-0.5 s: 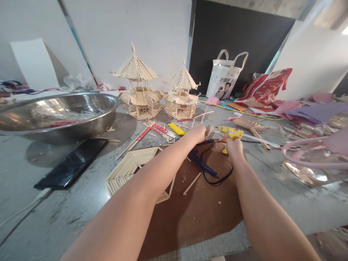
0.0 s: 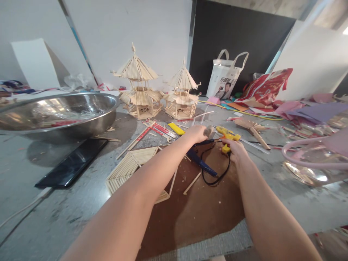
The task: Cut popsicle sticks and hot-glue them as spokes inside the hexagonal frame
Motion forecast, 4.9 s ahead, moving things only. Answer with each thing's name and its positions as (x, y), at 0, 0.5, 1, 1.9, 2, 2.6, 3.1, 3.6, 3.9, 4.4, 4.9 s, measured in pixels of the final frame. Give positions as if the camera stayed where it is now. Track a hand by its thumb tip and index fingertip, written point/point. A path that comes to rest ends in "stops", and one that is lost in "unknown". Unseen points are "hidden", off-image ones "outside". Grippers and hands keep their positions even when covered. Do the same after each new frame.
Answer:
yellow hot glue gun: (229, 136) (224, 137) (221, 139) (221, 138) (221, 139) (219, 144) stops
thin wooden stick: (192, 183) (192, 183) (192, 183) (192, 183) (192, 183) (192, 183) (189, 190) (171, 175) (161, 183) (160, 195) (159, 196)
small tape roll: (208, 132) (203, 140) stops
left hand: (207, 138)/(206, 131) (184, 138)/(184, 130) (159, 153)/(160, 146) (159, 156)/(161, 150) (158, 155)/(159, 150) (142, 159)/(141, 163) (147, 163)/(145, 167) (166, 177)/(168, 174) (160, 186)/(159, 186) (151, 199)/(152, 201) (150, 202)/(152, 203)
right hand: (221, 139)/(223, 139) (220, 141)/(218, 142) (219, 142)/(224, 148) (221, 141)/(225, 144) (221, 141)/(225, 145) (204, 146)/(204, 146) (190, 189)/(191, 191) (170, 168)/(172, 160) (166, 179)/(169, 176) (170, 190)/(168, 191) (169, 194)/(167, 197)

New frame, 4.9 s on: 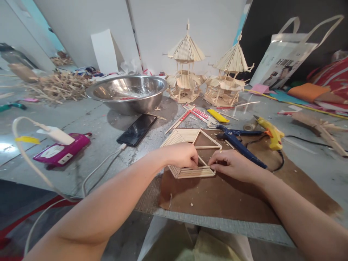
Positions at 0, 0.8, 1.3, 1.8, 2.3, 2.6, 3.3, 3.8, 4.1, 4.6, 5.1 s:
blue ratchet cutter: (234, 139) (234, 139) (234, 139) (234, 139) (232, 136) (233, 134) (259, 106) (264, 112) (264, 119) (218, 137) (217, 139)
thin wooden stick: (200, 167) (201, 167) (201, 168) (207, 167) (204, 154) (210, 145) (193, 133) (201, 141) (206, 140) (205, 133) (205, 135)
left hand: (196, 169)/(196, 171) (195, 170)/(194, 170) (197, 169)/(195, 170) (205, 168)/(206, 170) (207, 156)/(202, 160) (208, 149)/(204, 153) (205, 135)/(201, 139) (212, 144)/(209, 149) (212, 142)/(211, 145) (206, 135)/(203, 140) (207, 138)/(205, 143)
right hand: (213, 167)/(209, 169) (213, 168)/(209, 170) (213, 167)/(209, 170) (212, 166)/(208, 168) (235, 146)/(243, 146) (238, 143)/(243, 146) (248, 134)/(241, 132) (251, 145)/(230, 133) (238, 142)/(235, 129) (226, 154)/(220, 134) (225, 155)/(219, 135)

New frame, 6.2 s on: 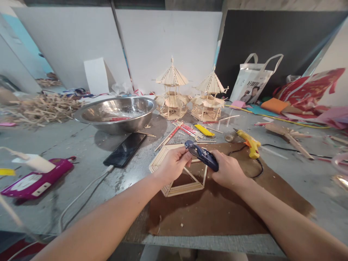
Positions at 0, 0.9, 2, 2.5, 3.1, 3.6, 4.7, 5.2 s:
blue ratchet cutter: (202, 154) (208, 146) (208, 151) (208, 151) (208, 151) (207, 152) (204, 154) (204, 154)
thin wooden stick: (194, 160) (192, 153) (192, 180) (193, 181) (192, 183) (194, 179) (192, 161) (192, 162)
left hand: (194, 153)/(189, 166) (195, 156)/(194, 159) (193, 181)/(192, 182) (194, 182)/(193, 183) (191, 183)/(190, 187) (193, 180)/(192, 183) (192, 158)/(194, 162) (192, 158)/(193, 163)
right hand: (212, 168)/(208, 157) (213, 158)/(214, 151) (213, 161)/(213, 150) (213, 161)/(213, 150) (213, 162)/(212, 150) (213, 162)/(212, 149) (212, 167)/(207, 150) (213, 166)/(207, 153)

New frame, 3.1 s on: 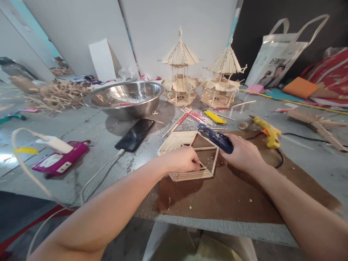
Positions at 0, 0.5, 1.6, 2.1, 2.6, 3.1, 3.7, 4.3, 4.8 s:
thin wooden stick: (200, 168) (201, 165) (200, 147) (200, 148) (200, 149) (199, 148) (199, 157) (200, 168) (199, 169)
left hand: (199, 169)/(198, 173) (201, 166)/(199, 168) (200, 144)/(203, 148) (200, 144)/(201, 149) (200, 142)/(199, 148) (198, 141)/(199, 148) (200, 158)/(199, 160) (201, 169)/(199, 170) (199, 170)/(199, 171)
right hand: (222, 149)/(222, 136) (222, 149)/(222, 136) (222, 154)/(217, 137) (222, 153)/(217, 140) (222, 154)/(219, 145) (221, 154)/(220, 146) (220, 145)/(225, 139) (219, 151)/(221, 141) (219, 152)/(222, 142)

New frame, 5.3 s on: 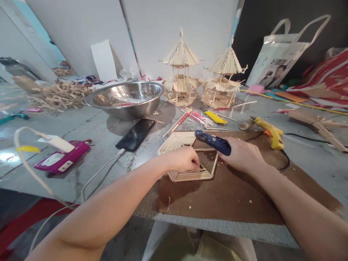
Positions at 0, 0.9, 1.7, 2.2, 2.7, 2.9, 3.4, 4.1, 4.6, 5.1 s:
blue ratchet cutter: (214, 142) (214, 142) (216, 139) (214, 140) (214, 140) (214, 140) (212, 139) (220, 135) stops
thin wooden stick: (198, 170) (199, 169) (200, 141) (200, 142) (200, 143) (199, 143) (198, 143) (199, 165) (196, 171) (196, 172)
left hand: (199, 171)/(199, 172) (199, 169)/(198, 170) (202, 143)/(199, 148) (203, 142)/(199, 147) (204, 142)/(199, 147) (203, 142)/(199, 147) (201, 142)/(198, 147) (198, 166)/(198, 166) (197, 173)/(198, 172) (196, 173)/(196, 175)
right hand: (219, 152)/(221, 142) (220, 152)/(221, 141) (223, 151)/(221, 134) (222, 152)/(220, 135) (224, 153)/(222, 139) (224, 153)/(222, 142) (222, 151)/(222, 144) (223, 146)/(226, 133) stops

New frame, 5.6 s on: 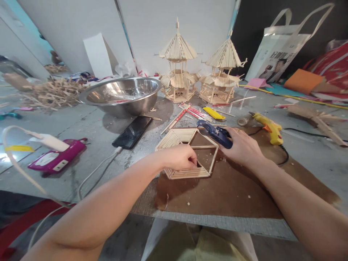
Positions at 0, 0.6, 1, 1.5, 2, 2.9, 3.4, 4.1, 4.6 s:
thin wooden stick: (194, 168) (192, 170) (192, 170) (191, 170) (191, 171) (189, 170) (189, 170) (196, 162) (199, 146)
left hand: (194, 169)/(194, 172) (193, 170)/(194, 173) (193, 171)/(193, 172) (187, 172)/(191, 173) (188, 172)/(192, 173) (183, 170)/(188, 172) (187, 171)/(191, 171) (191, 166)/(195, 164) (195, 153)/(200, 145)
right hand: (221, 144)/(222, 130) (221, 144)/(222, 131) (224, 143)/(227, 130) (223, 144)/(226, 131) (222, 144)/(225, 132) (222, 144)/(224, 131) (221, 144)/(224, 131) (216, 143)/(225, 130) (216, 135)/(224, 128)

